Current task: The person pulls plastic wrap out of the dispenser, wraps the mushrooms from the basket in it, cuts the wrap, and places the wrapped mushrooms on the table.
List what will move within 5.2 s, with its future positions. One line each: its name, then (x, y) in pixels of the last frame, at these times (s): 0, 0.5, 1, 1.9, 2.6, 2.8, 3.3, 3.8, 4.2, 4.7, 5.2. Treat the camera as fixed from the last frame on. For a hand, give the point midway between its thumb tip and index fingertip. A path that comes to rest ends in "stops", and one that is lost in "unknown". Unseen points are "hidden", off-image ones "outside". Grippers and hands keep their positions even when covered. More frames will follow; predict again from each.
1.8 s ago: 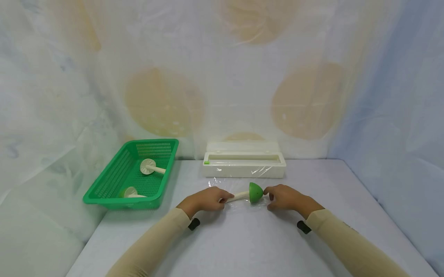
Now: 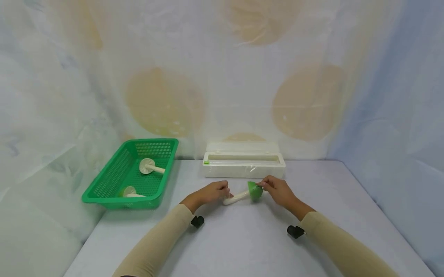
green-capped toy mushroom: (246, 194) (247, 190) (247, 189) (245, 187) (244, 175) (245, 175) (244, 177) (244, 177) (245, 180) stops
sheet of clear plastic wrap: (241, 183) (242, 185) (243, 183) (242, 182) (242, 172) (242, 171) (242, 175) stops
left hand: (230, 193) (225, 189) (226, 191) (229, 195) (224, 178) stops
right hand: (264, 186) (266, 184) (266, 184) (265, 187) (265, 177) (267, 177) (265, 177) (261, 173) (263, 178) (266, 184) (269, 189)

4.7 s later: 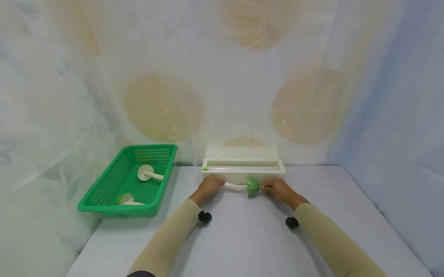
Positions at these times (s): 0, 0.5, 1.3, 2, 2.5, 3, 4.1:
left hand: (226, 185) (223, 185) (216, 185) (209, 172) (232, 187) (234, 192) (231, 192)
right hand: (266, 190) (270, 195) (273, 193) (269, 177) (267, 185) (270, 188) (265, 184)

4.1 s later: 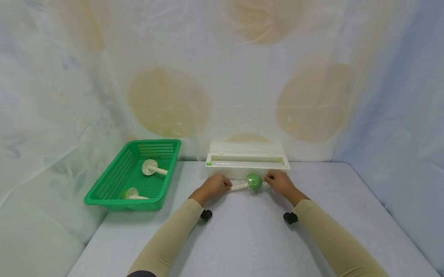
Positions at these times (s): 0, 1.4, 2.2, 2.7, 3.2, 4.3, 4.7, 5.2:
left hand: (234, 189) (234, 189) (235, 188) (232, 184) (215, 169) (218, 168) stops
right hand: (269, 181) (272, 182) (268, 182) (268, 176) (242, 167) (215, 167) (215, 165) (236, 164)

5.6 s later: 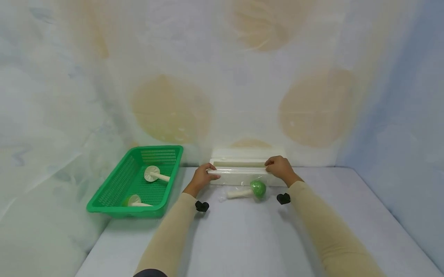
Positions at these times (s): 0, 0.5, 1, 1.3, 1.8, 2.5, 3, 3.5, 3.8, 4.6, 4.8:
sheet of clear plastic wrap: (245, 190) (245, 190) (245, 190) (245, 190) (245, 190) (248, 192) (249, 194) (252, 193) (253, 194) (256, 194) (260, 195)
left hand: (221, 174) (221, 174) (222, 171) (223, 179) (226, 182) (224, 183) (227, 194) (237, 205) (240, 194) (243, 200) (247, 198)
right hand: (270, 167) (290, 170) (281, 176) (279, 176) (276, 181) (266, 182) (268, 184) (269, 186) (270, 187) (267, 175) (264, 172)

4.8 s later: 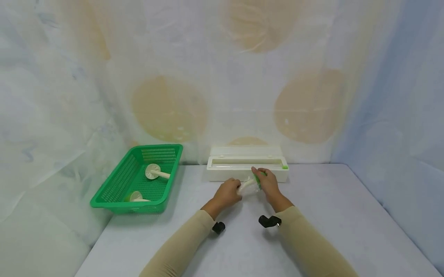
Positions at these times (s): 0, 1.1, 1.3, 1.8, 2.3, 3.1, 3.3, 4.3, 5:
green-capped toy mushroom: (250, 182) (258, 182) (259, 181) (260, 182) (257, 182) (255, 184) (253, 182) (258, 178) (282, 183)
sheet of clear plastic wrap: (249, 183) (256, 184) (257, 183) (257, 186) (255, 184) (253, 187) (252, 184) (257, 180) (283, 187)
left hand: (243, 193) (254, 200) (253, 199) (253, 200) (254, 197) (255, 200) (254, 198) (257, 199) (238, 198)
right hand: (259, 169) (264, 168) (264, 167) (265, 167) (261, 168) (258, 172) (260, 163) (268, 171) (289, 171)

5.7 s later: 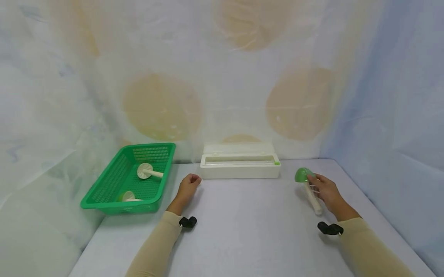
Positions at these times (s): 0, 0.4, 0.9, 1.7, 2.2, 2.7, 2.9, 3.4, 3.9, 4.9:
green-capped toy mushroom: (308, 188) (327, 189) (348, 195) (352, 195) (355, 195) stops
sheet of clear plastic wrap: (309, 191) (329, 192) (350, 198) (354, 197) (356, 197) stops
left hand: (203, 179) (202, 173) (208, 176) (208, 180) (207, 181) (206, 177) (204, 177) (202, 169) (206, 165) (205, 170)
right hand: (314, 175) (333, 176) (356, 183) (363, 186) (367, 184) (341, 175) (330, 176) (305, 171) (279, 164) (208, 174)

